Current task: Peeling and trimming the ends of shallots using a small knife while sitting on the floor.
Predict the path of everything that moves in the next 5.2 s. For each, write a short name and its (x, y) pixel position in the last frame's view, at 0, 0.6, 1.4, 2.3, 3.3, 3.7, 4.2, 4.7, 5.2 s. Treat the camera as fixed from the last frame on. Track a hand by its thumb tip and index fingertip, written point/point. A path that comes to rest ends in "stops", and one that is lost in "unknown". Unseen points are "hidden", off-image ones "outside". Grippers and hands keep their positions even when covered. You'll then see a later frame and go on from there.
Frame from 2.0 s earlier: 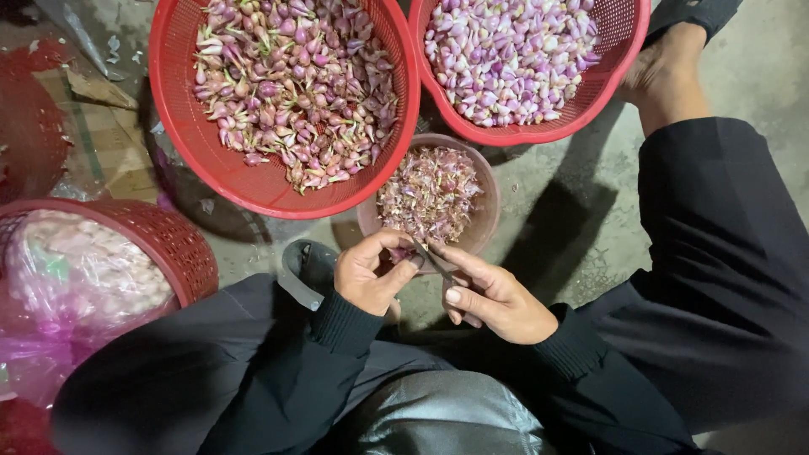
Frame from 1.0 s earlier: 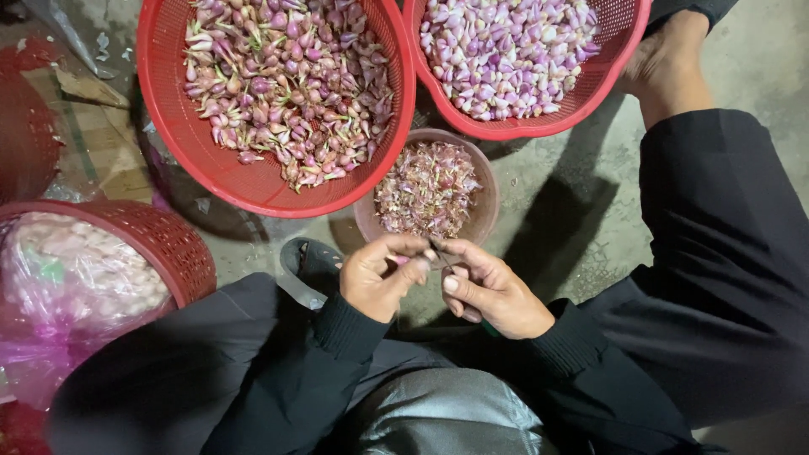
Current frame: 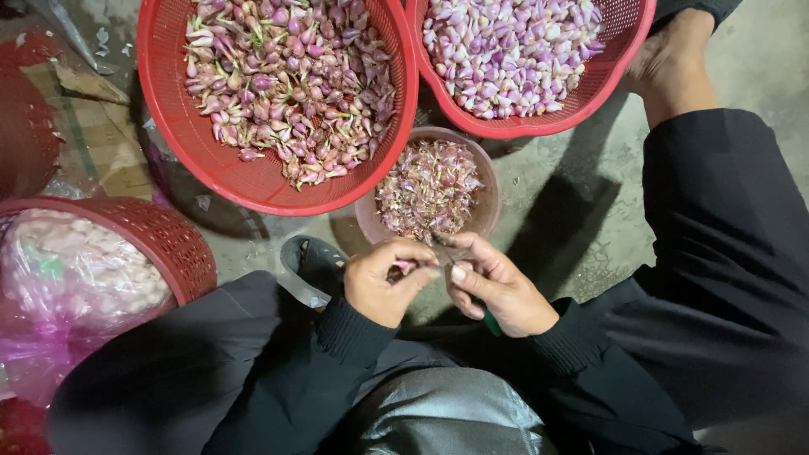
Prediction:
small knife with green handle: (453, 262) (444, 266) (453, 273) (453, 266) (474, 260) (464, 267) (445, 273) stops
small purple shallot: (430, 260) (416, 250) (421, 251) (413, 245) hidden hidden hidden hidden hidden
small purple shallot: hidden hidden hidden hidden hidden (421, 238) (414, 252) (411, 252) (419, 250)
left hand: (442, 270)/(432, 261) (413, 254)/(407, 245) (417, 253)/(415, 244) (411, 252)/(405, 243) (447, 139)/(451, 121) (415, 237)/(412, 223) (423, 261)/(412, 243) (420, 258)/(409, 242) (430, 258)/(413, 250)
right hand: (458, 269)/(440, 240) (452, 296)/(427, 249) (454, 287)/(430, 243) (451, 278)/(436, 240) (467, 247)/(464, 207) (467, 269)/(448, 218) (453, 290)/(432, 243) (449, 294)/(427, 244) (449, 285)/(429, 241)

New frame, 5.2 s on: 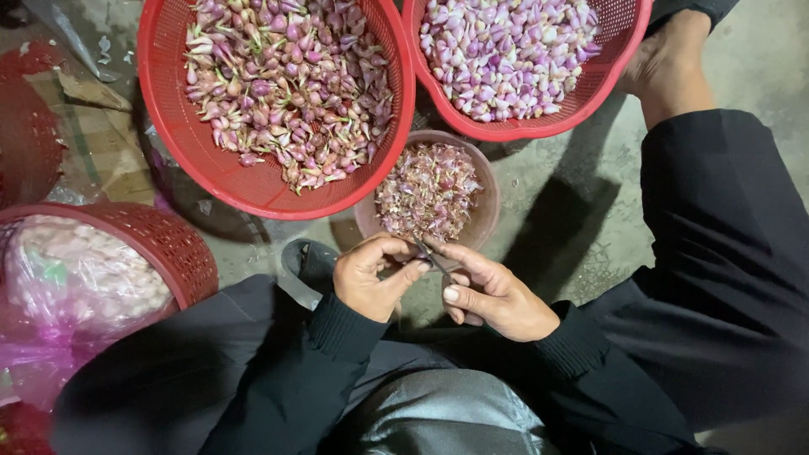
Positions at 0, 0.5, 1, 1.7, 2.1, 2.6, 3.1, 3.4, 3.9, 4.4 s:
small purple shallot: (420, 257) (405, 242) (413, 258) (417, 253) (416, 250) (422, 257) (409, 247) (416, 257) stops
left hand: (430, 264)/(414, 257) (405, 246)/(401, 231) (425, 262)/(407, 258) (421, 261)/(412, 243) (419, 260)/(408, 244) (422, 257)/(413, 237) (413, 252)/(409, 235) (421, 264)/(407, 249) (424, 265)/(405, 252) (415, 255)/(411, 240)
right hand: (450, 291)/(430, 247) (457, 290)/(436, 238) (450, 297)/(430, 254) (447, 299)/(424, 247) (448, 297)/(424, 251) (450, 290)/(429, 252) (455, 274)/(440, 231) (442, 300)/(424, 243) (447, 296)/(426, 249) (451, 283)/(435, 239)

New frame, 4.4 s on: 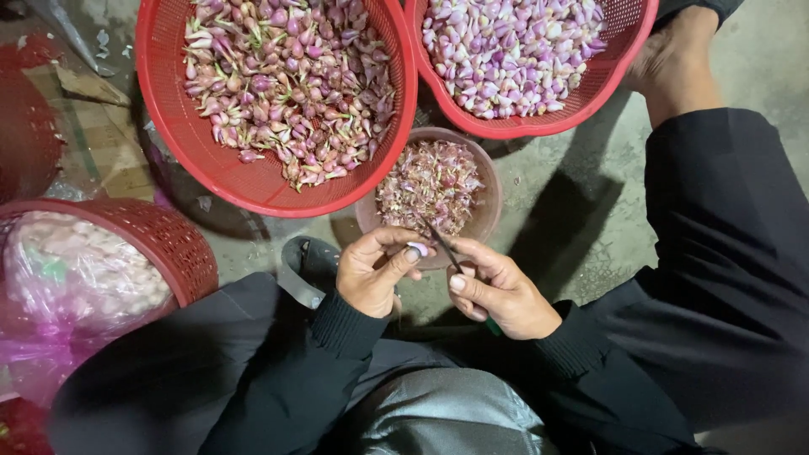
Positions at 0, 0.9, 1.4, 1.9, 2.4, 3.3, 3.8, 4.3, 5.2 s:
small knife with green handle: (458, 267) (463, 245) (490, 245) (452, 256) (463, 251) (501, 248) (462, 261) (454, 276) (465, 268)
left hand: (419, 251)/(415, 235) (339, 395)/(337, 437) (292, 109)/(294, 107) (238, 115)/(238, 117) (275, 125)/(268, 115) (436, 262)/(437, 252) (433, 256)/(427, 238) (427, 261)/(412, 254) (415, 248)/(408, 233)
right hand: (455, 280)/(440, 235) (460, 252)/(453, 208) (481, 252)/(467, 226) (444, 280)/(436, 218) (453, 270)/(442, 216) (469, 253)/(493, 191) (460, 267)/(447, 220) (450, 297)/(432, 249) (468, 269)/(447, 230)

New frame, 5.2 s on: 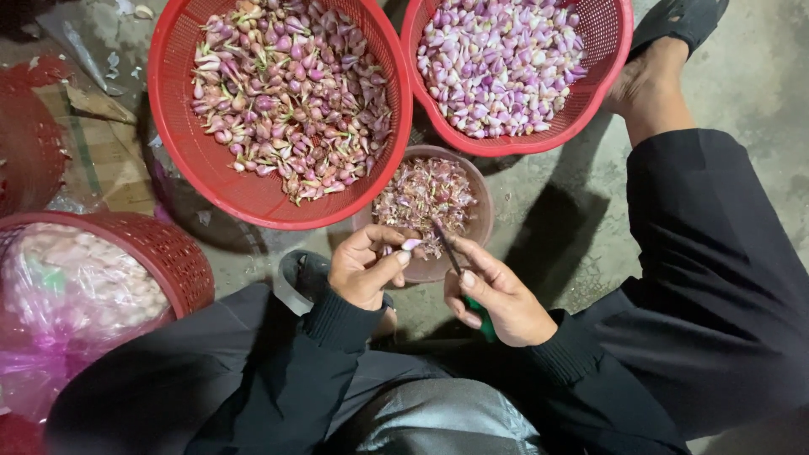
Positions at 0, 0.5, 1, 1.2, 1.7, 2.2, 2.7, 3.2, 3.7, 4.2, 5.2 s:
small purple shallot: (412, 244) (421, 261) (422, 256) (419, 256) (421, 254) (421, 253) (420, 249) (419, 250) (420, 249) (424, 253) (418, 248)
left hand: (410, 255)/(403, 241) (426, 271)/(414, 259) (430, 266)/(419, 250) (424, 262)/(411, 248) (422, 261)/(410, 245) (422, 260)/(413, 243) (420, 257)/(411, 237) (421, 257)/(414, 237) (418, 254)/(416, 234) (425, 259)/(416, 238) (420, 253)/(415, 239)
right hand: (461, 274)/(440, 237) (449, 292)/(428, 251) (458, 272)/(441, 241) (449, 292)/(432, 246) (449, 290)/(428, 249) (449, 293)/(431, 250) (448, 295)/(431, 246) (451, 285)/(433, 243) (452, 283)/(438, 242) (449, 288)/(433, 243) (451, 278)/(437, 240)

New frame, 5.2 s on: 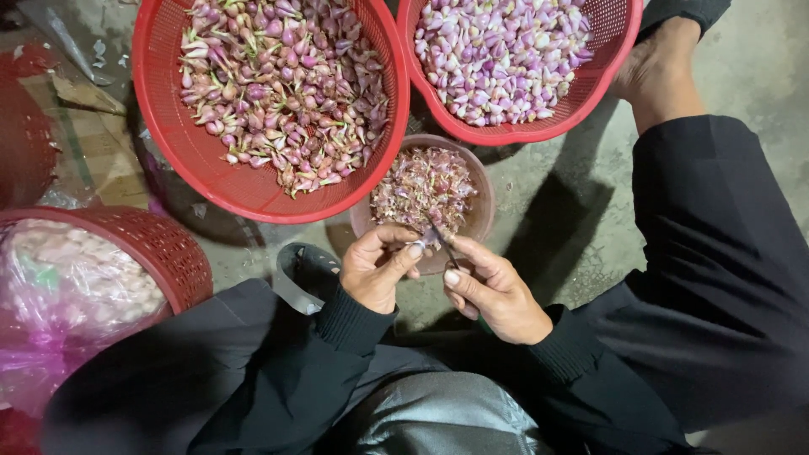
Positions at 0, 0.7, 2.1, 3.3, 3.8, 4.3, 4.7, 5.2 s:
small knife with green handle: (454, 263) (480, 255) (451, 273) (445, 269) (458, 260) (442, 275) (443, 272) (456, 265)
small purple shallot: (418, 244) (454, 143) hidden hidden hidden hidden hidden hidden
small purple shallot: hidden hidden (416, 252) (426, 260) (401, 236) (409, 250) (421, 255) (414, 244)
left hand: (421, 249)/(415, 235) (445, 142)/(447, 131) (420, 261)/(411, 239) (431, 268)/(418, 253) (404, 240)/(404, 223) (419, 253)/(405, 236) (429, 262)/(414, 249) (421, 255)/(413, 233)
right hand: (452, 276)/(438, 236) (474, 247)/(473, 208) (457, 286)/(434, 241) (448, 284)/(426, 251) (455, 266)/(439, 220) (444, 294)/(427, 243) (444, 286)/(428, 246) (454, 280)/(438, 231)

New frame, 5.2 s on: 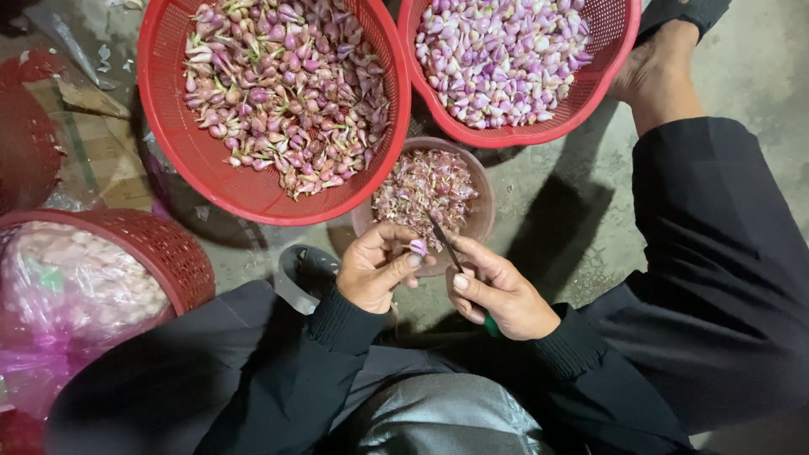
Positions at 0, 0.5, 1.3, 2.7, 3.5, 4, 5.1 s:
small knife with green handle: (459, 268) (461, 263) (446, 266) (442, 270) (456, 267) (441, 269) (460, 276)
right hand: (457, 283)/(440, 233) (461, 270)/(443, 226) (451, 289)/(431, 243) (445, 289)/(427, 245) (452, 282)/(436, 231) (444, 289)/(425, 241) (459, 289)/(439, 228)

